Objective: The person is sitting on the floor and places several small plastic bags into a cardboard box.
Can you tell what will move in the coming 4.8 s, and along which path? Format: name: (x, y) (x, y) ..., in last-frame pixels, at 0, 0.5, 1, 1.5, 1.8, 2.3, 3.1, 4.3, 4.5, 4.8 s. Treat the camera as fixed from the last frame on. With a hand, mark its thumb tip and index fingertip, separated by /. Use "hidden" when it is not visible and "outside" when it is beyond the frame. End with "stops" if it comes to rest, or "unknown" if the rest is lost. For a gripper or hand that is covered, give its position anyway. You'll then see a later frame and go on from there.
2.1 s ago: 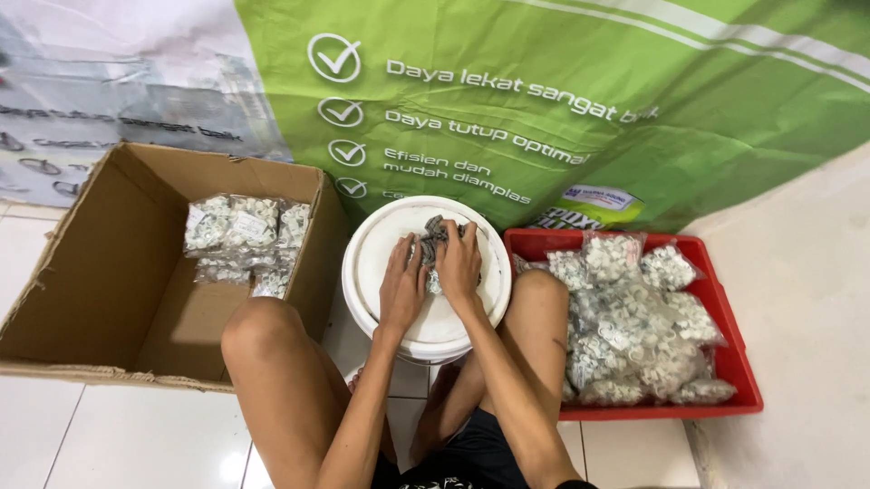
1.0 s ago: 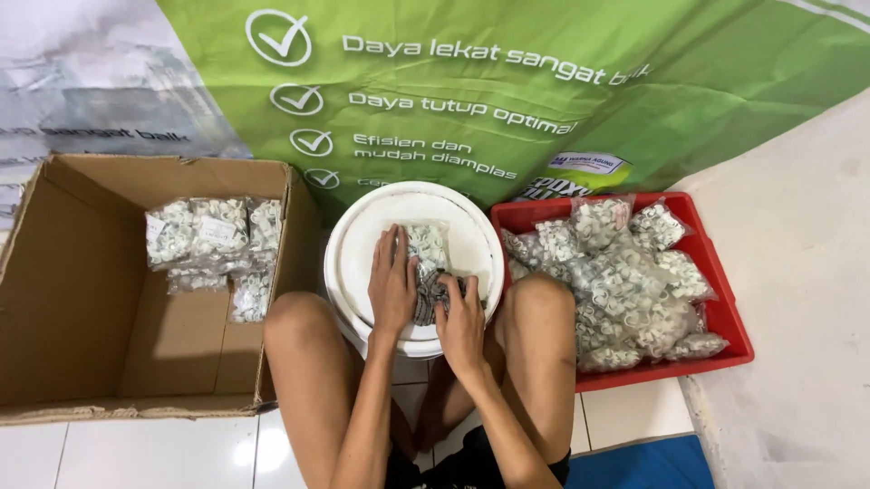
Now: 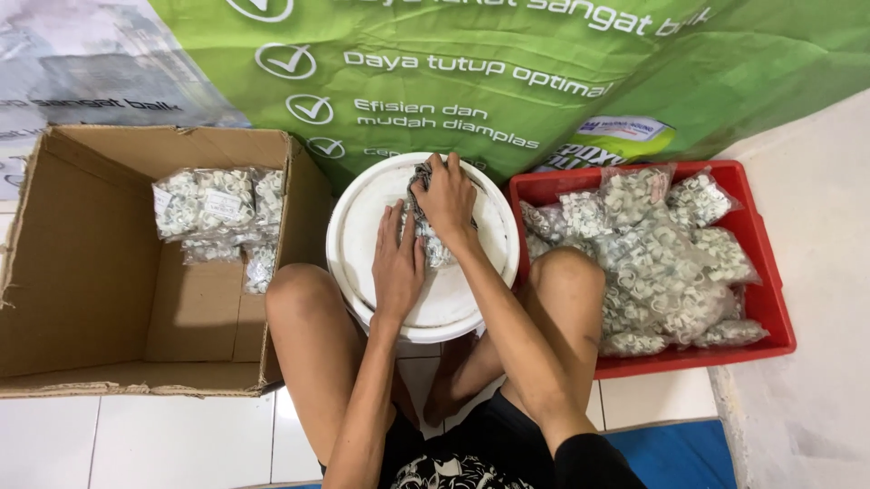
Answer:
grey cloth rag: (427, 185) (429, 206) (442, 272) (443, 271) (440, 253) (432, 202) (428, 203) (441, 285) (442, 278) (439, 256)
right hand: (420, 183)/(430, 169) (426, 213)/(433, 196) (448, 285)/(448, 260) (447, 285)/(449, 261) (441, 255)/(447, 235) (427, 195)/(440, 187) (423, 201)/(432, 185) (442, 287)/(442, 268) (440, 276)/(445, 260) (439, 247)/(446, 234)

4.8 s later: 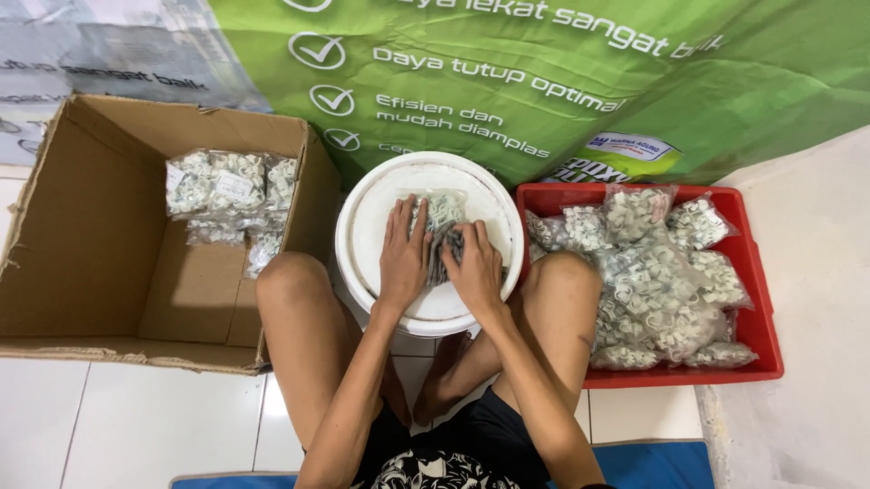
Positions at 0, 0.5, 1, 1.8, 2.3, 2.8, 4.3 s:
clear plastic bag of white cable clips: (439, 219) (428, 221) (438, 231) (436, 217) (442, 225) (439, 226) (437, 238)
grey cloth rag: (446, 253) (444, 221) (441, 179) (450, 229) (457, 271) (449, 277) (443, 203)
right hand: (447, 244)/(455, 231) (437, 213)/(449, 201) (431, 176)/(445, 161) (443, 233)/(454, 217) (452, 273)/(461, 256) (450, 278)/(461, 258) (439, 202)/(449, 188)

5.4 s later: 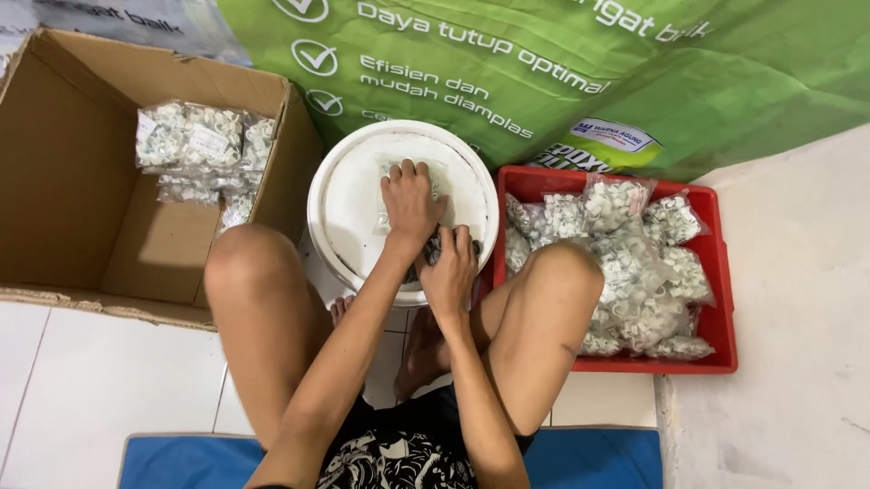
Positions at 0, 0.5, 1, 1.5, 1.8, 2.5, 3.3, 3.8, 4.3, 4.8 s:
grey cloth rag: (438, 249) (439, 248) (439, 248) (468, 236) (454, 215) (423, 168) (421, 193) (426, 210) (421, 186) (425, 167)
left hand: (443, 201)/(424, 179) (433, 195)/(429, 183) (432, 192)/(432, 185) (406, 166)/(402, 184) (379, 186)/(378, 162) (400, 189)/(402, 168) stops
right hand: (420, 248)/(437, 238) (421, 246)/(438, 237) (423, 247)/(438, 237) (471, 230)/(484, 217) (448, 204)/(458, 194) (408, 157)/(424, 152) (420, 193)/(417, 179) (410, 224)/(412, 199) (414, 208)/(402, 178) (411, 167)/(406, 149)

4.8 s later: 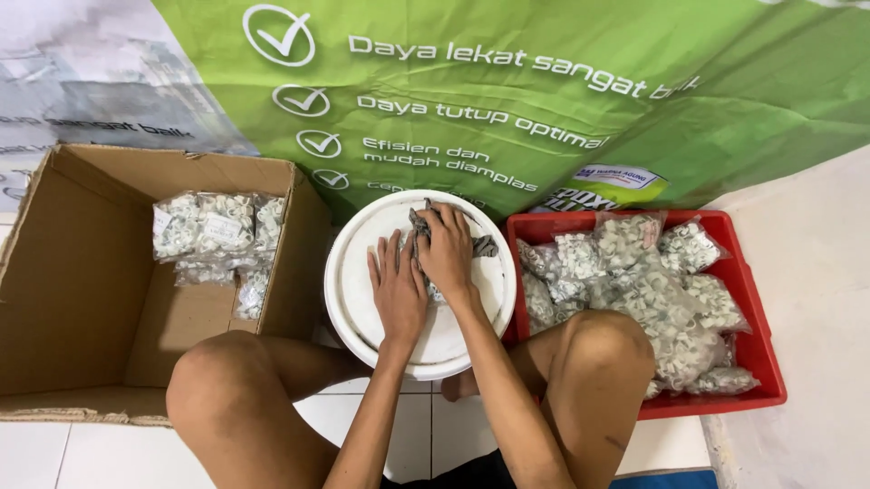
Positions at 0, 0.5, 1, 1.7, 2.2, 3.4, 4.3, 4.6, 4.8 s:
clear plastic bag of white cable clips: (428, 272) (419, 263) (433, 257) (428, 250) (429, 273) (438, 264) (428, 268) stops
grey cloth rag: (439, 232) (437, 255) (453, 291) (443, 268) (439, 230) (454, 324) (459, 278) (463, 273) (476, 255)
left hand: (414, 261)/(414, 236) (413, 261)/(411, 235) (412, 258)/(403, 233) (414, 258)/(407, 230) (417, 259)/(408, 231) (419, 249)/(420, 223) (424, 305)/(417, 286) (424, 306)/(419, 300) (416, 299)/(408, 273)
right hand: (425, 234)/(419, 217) (441, 270)/(424, 242) (447, 317)/(437, 287) (438, 280)/(431, 258) (428, 228)/(424, 214) (451, 312)/(451, 295) (446, 254)/(434, 241) (442, 244)/(435, 240) (464, 238)/(475, 209)

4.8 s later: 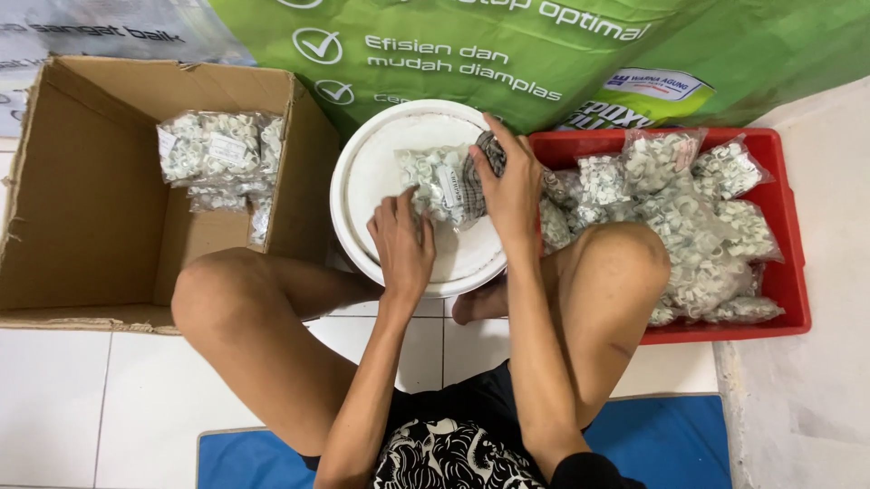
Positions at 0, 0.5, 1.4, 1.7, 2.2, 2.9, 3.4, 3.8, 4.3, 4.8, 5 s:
clear plastic bag of white cable clips: (439, 185) (439, 175) (433, 185) (433, 182) (440, 178) (435, 192) (426, 186) (439, 175) (442, 180) (429, 174) (422, 175)
grey cloth rag: (487, 166) (458, 202) (454, 150) (462, 184) (462, 230) (445, 146) (447, 172) (458, 216) (473, 243) (464, 240) (463, 239)
left hand: (424, 216)/(414, 188) (415, 209)/(422, 156) (430, 194)/(423, 158) (430, 193)/(422, 157) (431, 194)/(423, 156) (430, 197)/(426, 161) (428, 197)/(422, 160) (422, 202)/(422, 155) (432, 188)/(413, 153) (425, 179)/(408, 167) (419, 182)/(400, 171)
right hand: (474, 147)/(487, 113) (449, 227)/(445, 183) (448, 166)/(438, 130) (456, 201)/(451, 160) (458, 248)/(444, 201) (445, 158)/(430, 116) (453, 185)/(447, 131) (463, 237)/(460, 181) (467, 273)/(448, 226) (441, 240)/(460, 204) (468, 206)/(485, 172)

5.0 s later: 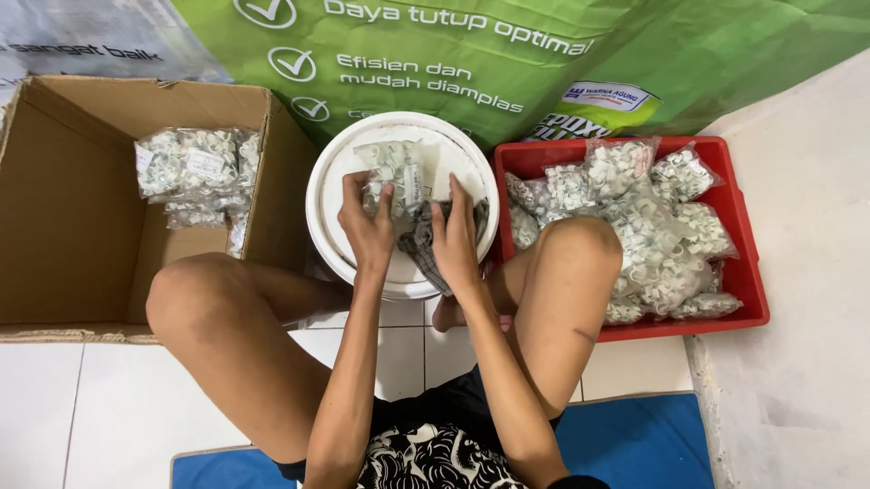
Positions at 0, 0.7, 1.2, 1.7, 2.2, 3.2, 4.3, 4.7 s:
clear plastic bag of white cable clips: (391, 178) (354, 205) (217, 194) (144, 191) (233, 221) (235, 224) (172, 214) (172, 214)
grey cloth rag: (435, 240) (425, 226) stops
left hand: (389, 184)/(370, 174) (343, 211)/(301, 188) (207, 192)/(179, 168) (132, 189)/(110, 173) (231, 234)/(226, 226) (226, 257)/(227, 229) (98, 166)/(119, 153) (293, 123)/(308, 97)
right hand: (435, 205)/(450, 173) (393, 202)/(399, 153) (281, 198)/(288, 152) (166, 204)/(191, 170) (228, 246)/(254, 220) (231, 246)/(250, 222) (188, 158)/(220, 129) (400, 129)/(427, 92)

